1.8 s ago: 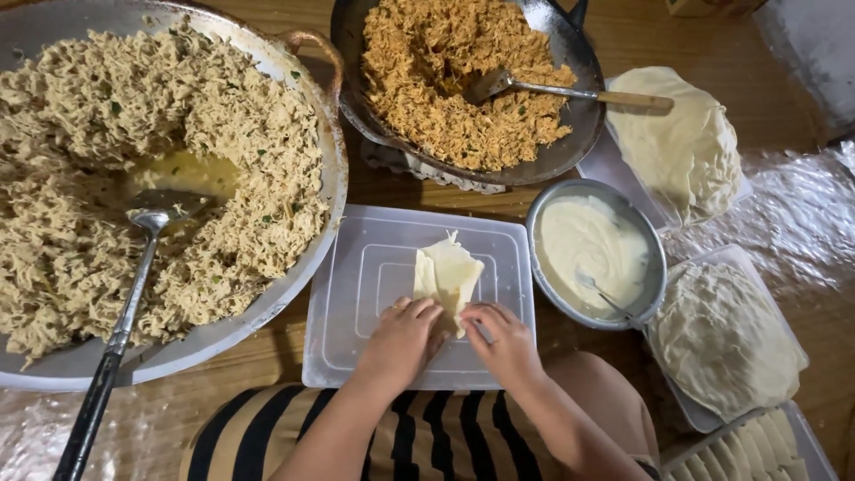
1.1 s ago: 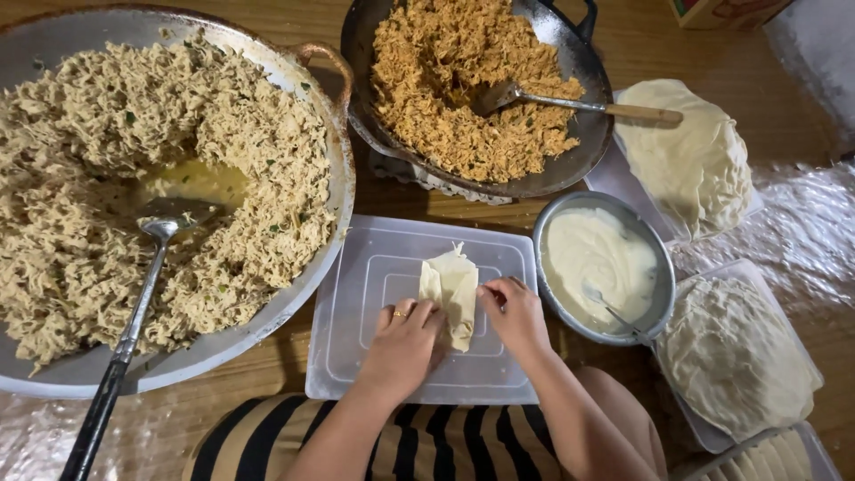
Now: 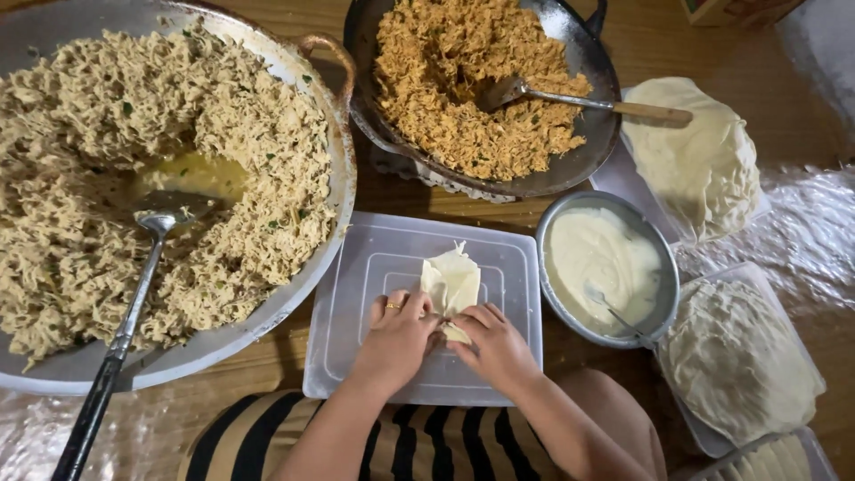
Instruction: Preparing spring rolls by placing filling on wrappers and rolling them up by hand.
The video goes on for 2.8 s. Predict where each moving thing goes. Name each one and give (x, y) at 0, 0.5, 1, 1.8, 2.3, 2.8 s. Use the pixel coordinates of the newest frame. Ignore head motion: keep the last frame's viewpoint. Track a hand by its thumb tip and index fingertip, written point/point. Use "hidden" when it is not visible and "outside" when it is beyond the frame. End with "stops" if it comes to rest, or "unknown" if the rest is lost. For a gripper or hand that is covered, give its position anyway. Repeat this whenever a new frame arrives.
thin pale spring roll wrapper: (452, 294) (452, 294) (449, 276) (458, 303) (460, 285) (473, 286)
left hand: (436, 341)/(431, 331) (442, 317)/(432, 298) (429, 283)/(424, 267) (432, 318)/(430, 302) (436, 276)/(438, 271) (455, 310)/(463, 280)
right hand: (454, 345)/(453, 324) (464, 317)/(463, 310) (469, 285)/(463, 278) (469, 330)/(465, 300) (482, 284)/(478, 275) (488, 286)/(492, 262)

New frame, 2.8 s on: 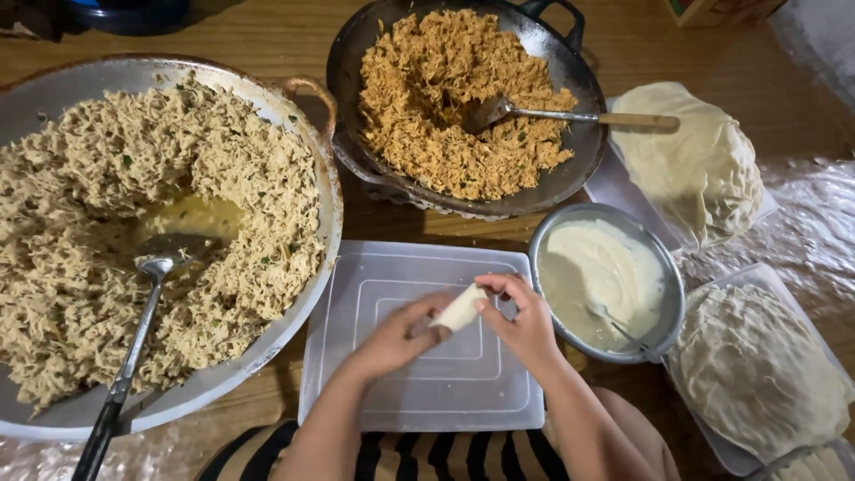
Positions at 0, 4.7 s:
right hand: (473, 308)/(476, 284) (786, 275)/(773, 283)

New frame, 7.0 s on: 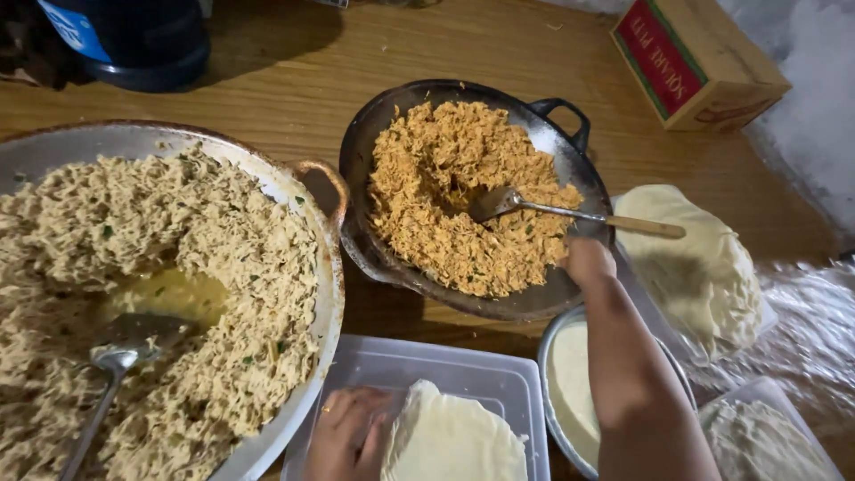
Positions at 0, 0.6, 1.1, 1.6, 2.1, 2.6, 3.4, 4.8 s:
thin pale spring roll wrapper: (452, 441) (449, 444) (449, 480) (454, 467) stops
pinch of orange shredded filling: hidden (544, 264) (499, 343) (447, 476) outside stops
small metal spoon: (620, 435) (620, 435) (620, 435) (620, 435) (620, 435) (620, 435) (625, 436) (569, 436)
left hand: (382, 423)/(388, 405) (381, 421)/(389, 403) (387, 435)/(392, 415) outside/(430, 480) outside (418, 458)/(418, 419) outside (418, 468)/(414, 450)
right hand: (568, 257)/(566, 247) (541, 276)/(546, 268) (503, 365)/(492, 348) outside outside outside (642, 452)/(650, 451) (599, 477)/(590, 466)

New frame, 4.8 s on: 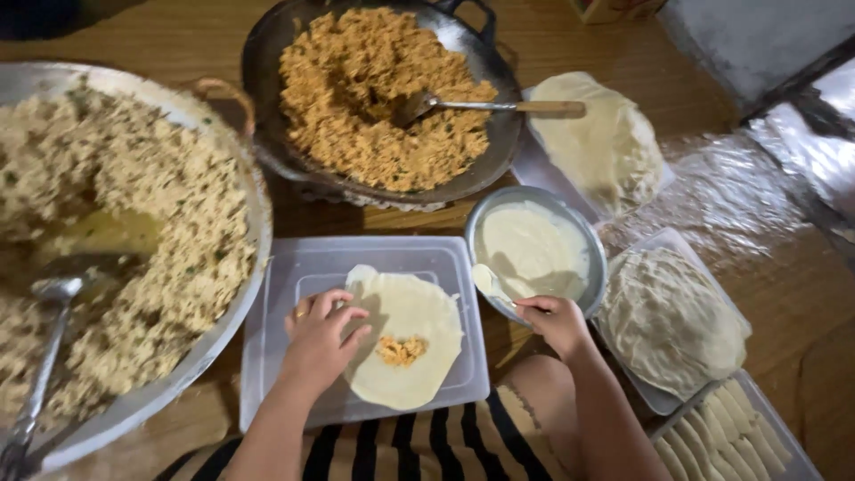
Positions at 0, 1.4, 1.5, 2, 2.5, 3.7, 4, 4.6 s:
thin pale spring roll wrapper: (403, 337) (403, 337) (403, 337) (403, 337) (403, 337) (396, 324) (389, 315) (388, 312)
small metal spoon: (502, 294) (547, 304) (546, 302) (528, 290) (512, 300) (544, 321) stops
left hand: (367, 331)/(362, 320) (398, 414)/(387, 398) (397, 418)/(389, 398) (371, 409)/(368, 394) (373, 412)/(369, 399) (388, 394)/(381, 391) (370, 352)/(369, 345) (363, 356)/(359, 349)
right hand: (523, 313)/(517, 308) (561, 313)/(560, 313) (561, 308)/(560, 314) (548, 306)/(533, 298) (540, 324)/(527, 315) (433, 400)/(437, 396) (410, 360)/(402, 353) (380, 381)/(375, 356)

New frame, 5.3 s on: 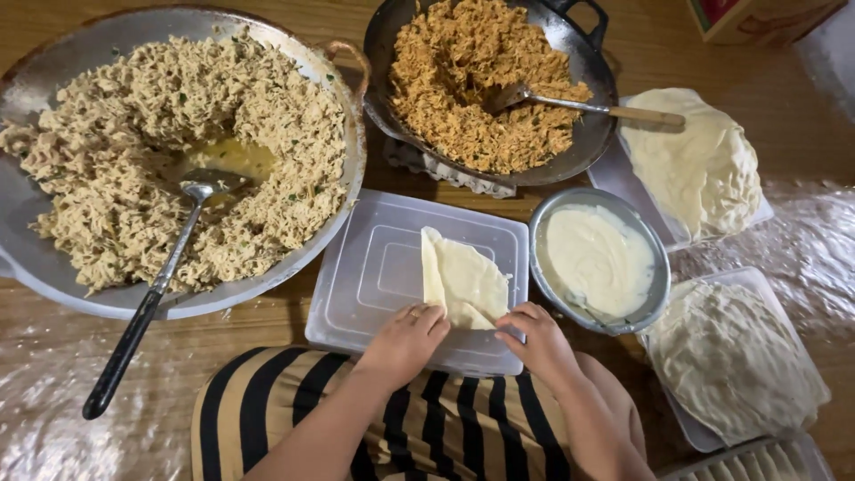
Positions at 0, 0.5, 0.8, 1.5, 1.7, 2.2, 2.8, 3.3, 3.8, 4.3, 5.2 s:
thin pale spring roll wrapper: (462, 282) (452, 275) (448, 275) (445, 273) (446, 276) (454, 277) (452, 273) (451, 258) (448, 262) (448, 257) (459, 246)
left hand: (436, 325)/(442, 324) (441, 333)/(443, 303) (438, 341)/(441, 301) (452, 345)/(457, 302) (451, 344)/(457, 296) (441, 326)/(442, 305) (443, 292)/(437, 276) (433, 265)/(435, 255) (437, 284)/(435, 267) (432, 252)/(424, 246) (453, 273)/(463, 244)
right hand: (501, 336)/(499, 326) (470, 318)/(469, 315) (463, 318)/(460, 316) (459, 260)/(461, 256) (466, 271)/(454, 256) (459, 330)/(458, 309) (468, 296)/(467, 289) (471, 265)/(464, 258) (464, 282)/(458, 262) (470, 251)/(465, 248) (477, 249)/(477, 217)

